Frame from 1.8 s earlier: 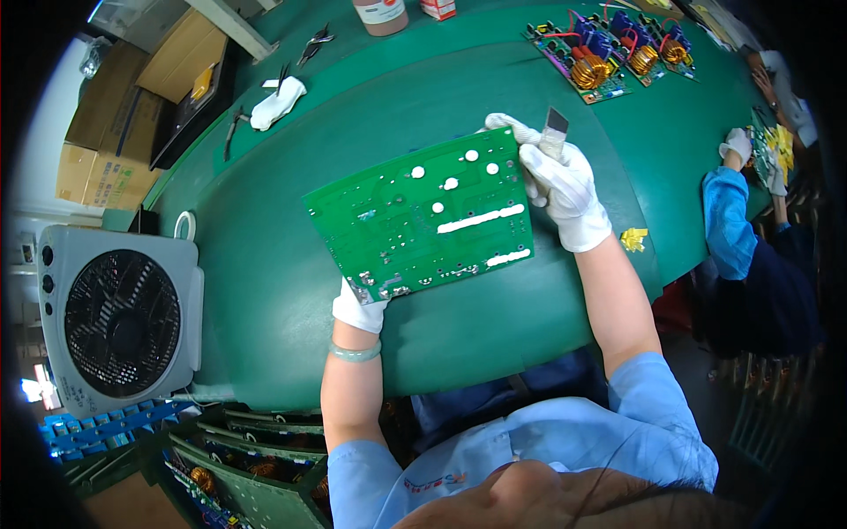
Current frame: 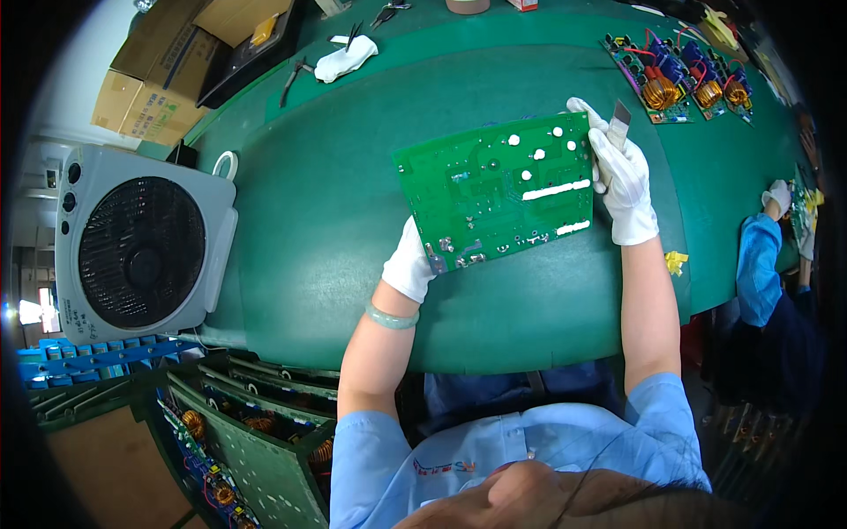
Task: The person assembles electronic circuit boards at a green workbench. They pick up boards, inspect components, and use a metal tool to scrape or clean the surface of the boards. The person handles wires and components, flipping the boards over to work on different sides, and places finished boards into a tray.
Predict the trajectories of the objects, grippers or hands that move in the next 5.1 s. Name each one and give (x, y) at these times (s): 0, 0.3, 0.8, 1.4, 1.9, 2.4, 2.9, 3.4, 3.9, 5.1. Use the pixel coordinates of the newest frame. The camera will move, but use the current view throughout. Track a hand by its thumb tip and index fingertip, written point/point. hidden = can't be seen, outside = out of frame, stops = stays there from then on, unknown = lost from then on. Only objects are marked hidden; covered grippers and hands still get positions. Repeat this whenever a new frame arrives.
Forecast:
left hand: (440, 189)/(471, 178) (436, 191)/(465, 179) (426, 189)/(464, 194) (425, 190)/(469, 197) (421, 195)/(461, 190) (419, 190)/(468, 180) (432, 191)/(466, 183) (438, 190)/(469, 181) (442, 192)/(469, 185) (433, 193)/(458, 183)
right hand: (593, 128)/(573, 109) (590, 129)/(571, 117) (589, 129)/(572, 121) (583, 129)/(569, 126) (583, 129)/(566, 125) (585, 131)/(568, 125) (586, 132)/(568, 116) (587, 130)/(571, 122) (588, 129)/(571, 119) (607, 128)/(573, 113)

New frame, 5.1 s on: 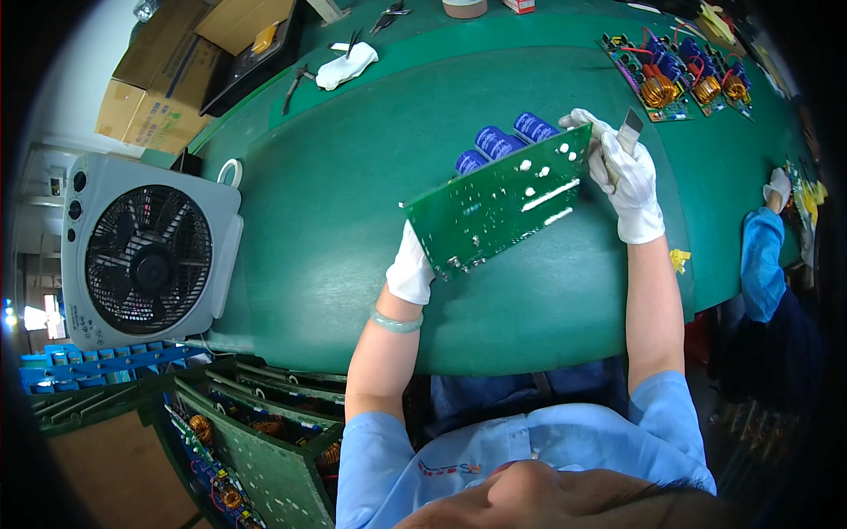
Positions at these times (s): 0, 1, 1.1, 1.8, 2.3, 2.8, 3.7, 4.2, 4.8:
green circuit board with coil and capacitors: (500, 196) (485, 219) (485, 219) (485, 219) (488, 209) (447, 228) outside (263, 522) outside
metal scraper blade with taped handle: (629, 132) (596, 137) (577, 147) (568, 157) (567, 127) (570, 102) (535, 64) (545, 72) (558, 82)
left hand: (436, 197)/(460, 187) (303, 185)/(332, 192) (280, 197)/(306, 203) (381, 178)/(392, 184) (468, 244)/(457, 207) (443, 265)/(404, 236) outside (274, 528)/outside outside
right hand: (606, 128)/(572, 114) (569, 133)/(565, 119) (555, 148)/(553, 129) (547, 158)/(543, 142) (559, 124)/(553, 107) (561, 100)/(554, 89) (522, 70)/(524, 73) (537, 67)/(538, 73) (542, 79)/(537, 81)

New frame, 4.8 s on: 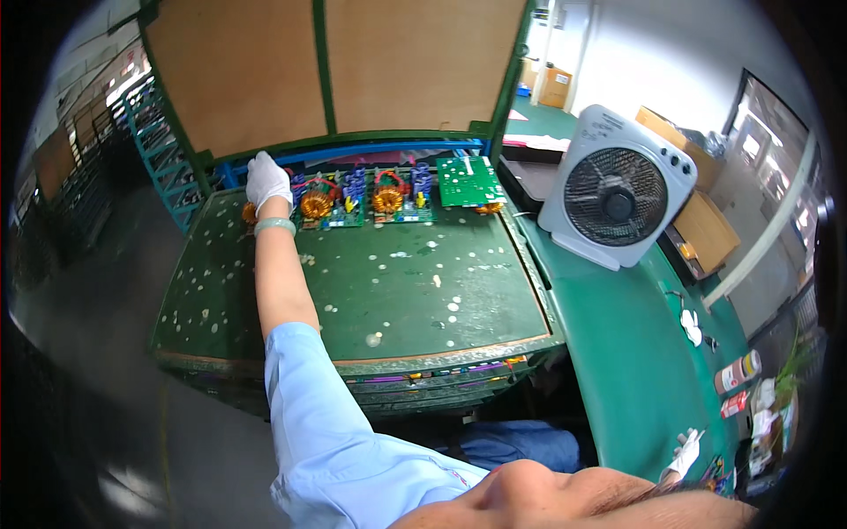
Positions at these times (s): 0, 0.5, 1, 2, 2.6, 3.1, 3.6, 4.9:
green circuit board with coil and capacitors: (711, 480) (711, 480) (709, 476) (652, 416) (650, 425) (647, 427) (654, 428) (639, 427)
metal scraper blade with taped handle: (693, 440) (694, 470) (708, 493) (681, 445) (674, 457) (675, 460) (671, 460) (687, 456)
left hand: (268, 163)/(265, 161) (657, 199)/(655, 188) (672, 389)/(668, 389) (675, 373)/(664, 379) (668, 390)/(661, 393) (680, 368)/(674, 373) (676, 420)/(680, 420) (655, 397)/(671, 385)
right hand: (695, 431)/(690, 431) (692, 463)/(685, 463) (701, 495)/(713, 485) (675, 436)/(678, 429) (665, 450)/(667, 455) (664, 455)/(668, 447) (664, 459)/(664, 454) (676, 455)/(678, 445)

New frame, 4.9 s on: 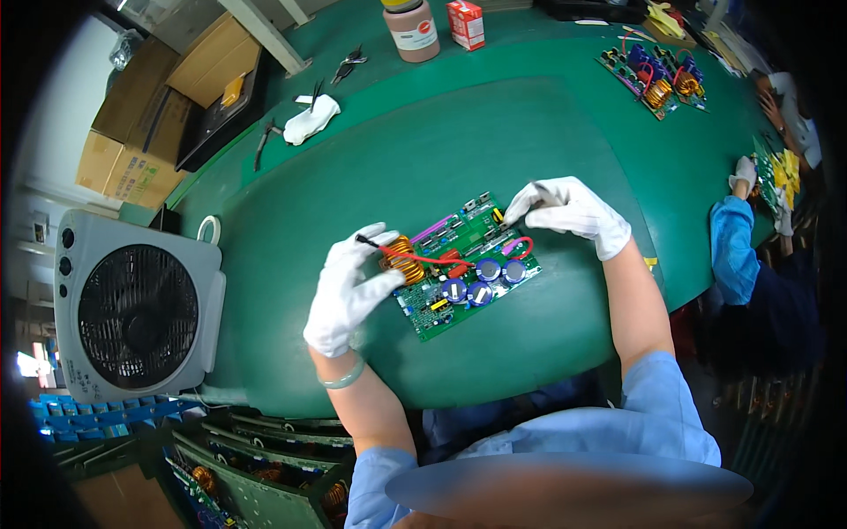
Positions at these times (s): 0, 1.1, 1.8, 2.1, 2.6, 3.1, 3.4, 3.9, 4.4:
green circuit board with coil and capacitors: (457, 267) (507, 326) (508, 337) (508, 334) (502, 337) (496, 338) (495, 334) (492, 333) (490, 341)
metal scraper blade with taped handle: (545, 194) (491, 249) (477, 245) (478, 242) (506, 251) (499, 254) (509, 238) (519, 229) (512, 253)
left hand: (401, 280)/(387, 234) (476, 308)/(462, 261) (475, 307)/(459, 262) (471, 307)/(459, 262) (472, 305)/(457, 265) (467, 308)/(458, 265) (463, 306)/(455, 266) (458, 306)/(452, 265) (459, 313)/(454, 269)
right hand: (532, 225)/(513, 216) (495, 276)/(498, 256) (486, 262)/(500, 251) (489, 261)/(498, 251) (513, 279)/(536, 258) (507, 268)/(531, 259) (516, 257)/(539, 248) (527, 266)/(550, 242) (521, 285)/(540, 266)

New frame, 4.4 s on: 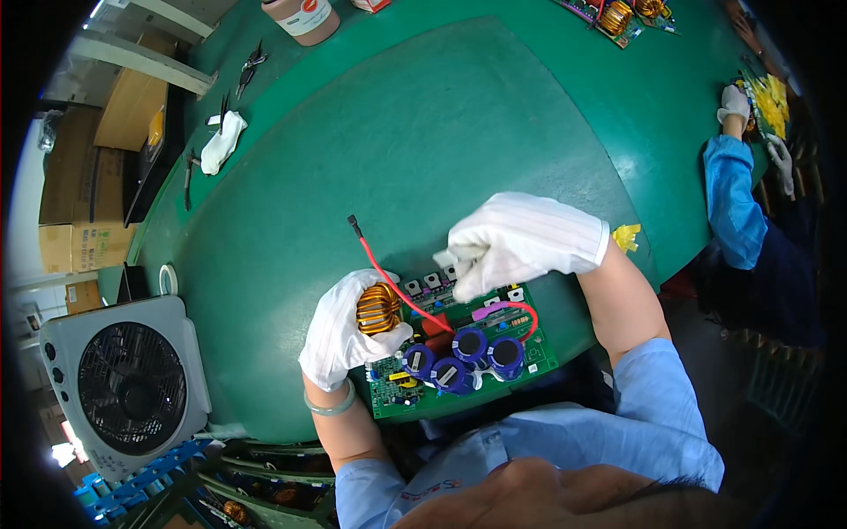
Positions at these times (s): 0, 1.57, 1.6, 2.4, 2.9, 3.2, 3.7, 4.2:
green circuit board with coil and capacitors: (453, 344) (413, 319) (412, 320) (431, 311) (455, 294) (439, 257) stops
metal scraper blade with taped handle: (450, 257) (458, 239) (456, 238) (469, 225) (501, 130) (501, 122) (539, 137) (521, 159)
left hand: (406, 329)/(388, 283) (385, 308)/(374, 268) (385, 308)/(374, 269) (391, 299)/(389, 268) (397, 297)/(374, 261) (376, 267)/(360, 252) (233, 271)/(256, 256) (207, 299)/(219, 283)
right hand: (466, 294)/(487, 264) (486, 280)/(488, 250) (488, 280)/(487, 251) (492, 269)/(479, 258) (468, 170)/(476, 159) (464, 156)/(473, 152) (512, 177)/(514, 168) (503, 202)/(501, 184)

